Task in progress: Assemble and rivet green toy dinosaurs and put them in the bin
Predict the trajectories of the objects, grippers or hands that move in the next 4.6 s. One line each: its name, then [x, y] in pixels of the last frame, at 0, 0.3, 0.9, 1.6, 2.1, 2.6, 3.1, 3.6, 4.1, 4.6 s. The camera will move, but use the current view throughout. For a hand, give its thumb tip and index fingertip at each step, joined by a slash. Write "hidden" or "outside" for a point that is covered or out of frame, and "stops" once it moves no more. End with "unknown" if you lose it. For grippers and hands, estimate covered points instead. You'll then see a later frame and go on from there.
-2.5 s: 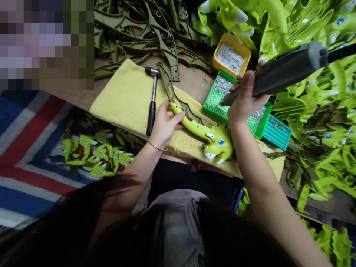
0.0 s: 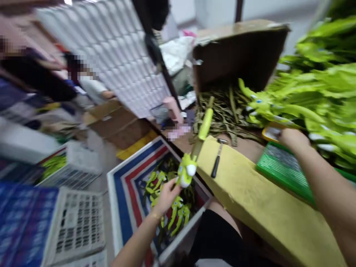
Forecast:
assembled green dinosaur toy: [188, 168] [193, 160] [209, 155] [205, 158] [205, 161] [192, 174] [190, 195] [187, 190] [203, 183] [202, 184]
small hammer with black handle: [218, 156] [218, 156] [218, 156] [218, 156] [218, 156] [221, 150] [235, 179] [243, 158] [221, 182] [238, 170]
left hand: [185, 184]/[183, 185] [191, 176]/[193, 182] [208, 169]/[211, 179] [203, 170]/[205, 178] [202, 175]/[203, 182] [186, 189]/[182, 194] [182, 207]/[172, 209] [179, 199]/[169, 200] [196, 194]/[188, 197] [197, 196]/[191, 192]
right hand: [269, 130]/[279, 138] [274, 129]/[279, 136] [218, 166]/[220, 165] [212, 172]/[213, 171] [204, 172]/[206, 170] [221, 165]/[223, 158] [247, 213]/[243, 195] [251, 188]/[250, 173] [238, 205]/[232, 190] [249, 204]/[246, 186]

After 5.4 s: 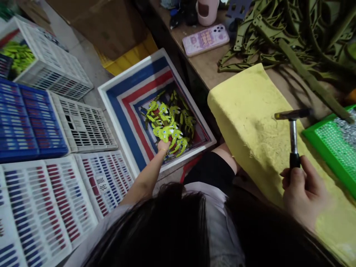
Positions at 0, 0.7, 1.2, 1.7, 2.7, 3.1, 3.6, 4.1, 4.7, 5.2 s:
small hammer with black handle: [294, 141] [256, 89] stops
green dinosaur shell half, hollow side: hidden hidden hidden hidden outside outside outside outside [350, 183] [331, 186]
left hand: [169, 139]/[166, 139] [183, 109]/[182, 106] unknown
right hand: [294, 169]/[304, 157] [233, 142]/[241, 126] outside outside outside [344, 205]/[337, 199] [315, 190]/[309, 187] outside [319, 189]/[316, 189] [306, 191]/[320, 187]

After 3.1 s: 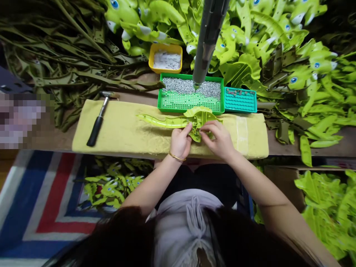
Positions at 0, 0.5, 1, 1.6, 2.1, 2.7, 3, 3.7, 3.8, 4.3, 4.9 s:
green dinosaur shell half, hollow side: [192, 122] [192, 122] [192, 122] [188, 122] [188, 130] [190, 130] [191, 128] [191, 128] [191, 128] [189, 130] [196, 128]
olive curved plastic limb: [114, 82] [114, 82] [114, 82] [114, 82] [114, 82] [114, 82] [114, 82] [114, 82] [114, 82] [115, 83] [144, 128]
left hand: [195, 122]/[193, 124] [195, 125]/[194, 124] [194, 124]/[193, 123] [194, 123]/[193, 124] [193, 144]/[190, 137] [192, 144]/[198, 142] [192, 135]/[195, 133] [191, 137]/[192, 136] [192, 137]/[190, 136] [157, 94]/[151, 84] [186, 137]/[183, 129]
right hand: [203, 132]/[200, 132] [196, 135]/[196, 135] [230, 91]/[230, 91] [197, 132]/[198, 133] [198, 139]/[202, 128] [198, 145]/[188, 135] [196, 137]/[192, 135] [196, 137]/[191, 135] [195, 138]/[190, 135] [195, 141]/[192, 136] [198, 142]/[199, 136]

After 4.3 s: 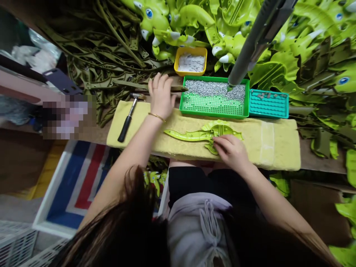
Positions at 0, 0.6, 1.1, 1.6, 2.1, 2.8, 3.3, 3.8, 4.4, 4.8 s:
green dinosaur shell half, hollow side: [211, 133] [219, 133] [213, 134] [210, 132] [220, 134] [220, 131] [216, 130] [215, 130] [218, 132] [218, 132]
olive curved plastic limb: [146, 87] [168, 129] [170, 127] [176, 125] [180, 130] [178, 132] [174, 131] stops
left hand: [180, 96]/[175, 86] [206, 141]/[203, 131] [203, 139]/[206, 129] [167, 126]/[167, 130] [217, 156]/[216, 148] [211, 140]/[207, 136] [209, 146]/[209, 140] [208, 147]/[210, 144] [215, 146]/[210, 147] [215, 146]/[211, 147]
right hand: [216, 145]/[213, 139] [219, 146]/[220, 140] [212, 137]/[211, 130] [214, 137]/[214, 130] [228, 129]/[223, 126] [210, 143]/[208, 142] [213, 144]/[212, 145] [214, 145]/[214, 146] [222, 149]/[222, 148] [221, 152]/[221, 150]

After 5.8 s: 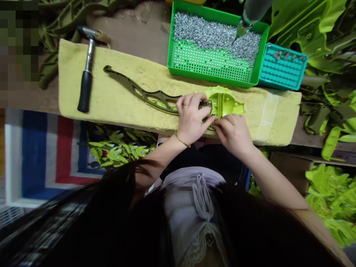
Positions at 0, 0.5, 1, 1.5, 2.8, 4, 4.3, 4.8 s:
olive curved plastic limb: [157, 99] [153, 100] [152, 91] [152, 92] [160, 101] [160, 101] [153, 94] [183, 76]
green dinosaur shell half with blue eye: hidden hidden hidden outside [200, 129] [206, 103] [208, 103] [223, 103]
left hand: [215, 115]/[206, 120] [211, 114]/[205, 118] [209, 120]/[208, 115] [207, 120]/[209, 115] [175, 127]/[179, 125] [168, 120]/[162, 116] [169, 102]/[168, 107] [170, 97]/[159, 90]
right hand: [215, 126]/[216, 125] [214, 124]/[212, 125] [332, 4]/outside outside [218, 146]/[217, 114] [224, 118]/[224, 89] [222, 119]/[226, 90] [264, 96]/[254, 103]

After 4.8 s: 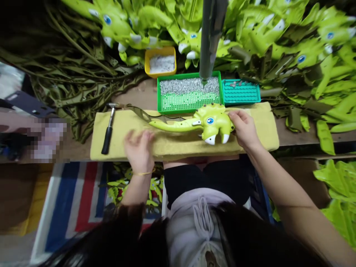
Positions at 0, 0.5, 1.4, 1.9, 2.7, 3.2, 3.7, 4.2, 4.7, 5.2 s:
olive curved plastic limb: [159, 118] [129, 136] [155, 124] [155, 124] [155, 124] [157, 129] [163, 128] [152, 124] [159, 122] [156, 124]
green dinosaur shell half with blue eye: [205, 123] [199, 122] [207, 123] [207, 123] [207, 123] [222, 123] [222, 127] [216, 119] [224, 109] [223, 109]
olive curved plastic limb: hidden hidden hidden hidden hidden outside outside [304, 60] [313, 39] [313, 40]
short olive plastic sleeve: hidden hidden hidden hidden hidden hidden hidden hidden [254, 103] [246, 100]
left hand: [157, 131]/[150, 128] [179, 132]/[181, 123] [166, 144]/[173, 134] unknown
right hand: [226, 112]/[225, 118] [221, 124]/[216, 114] outside outside [318, 42]/[334, 34] [278, 92]/[277, 87] [240, 128]/[240, 118] [258, 67]/[263, 65] [252, 110]/[260, 105] [236, 112]/[251, 104]

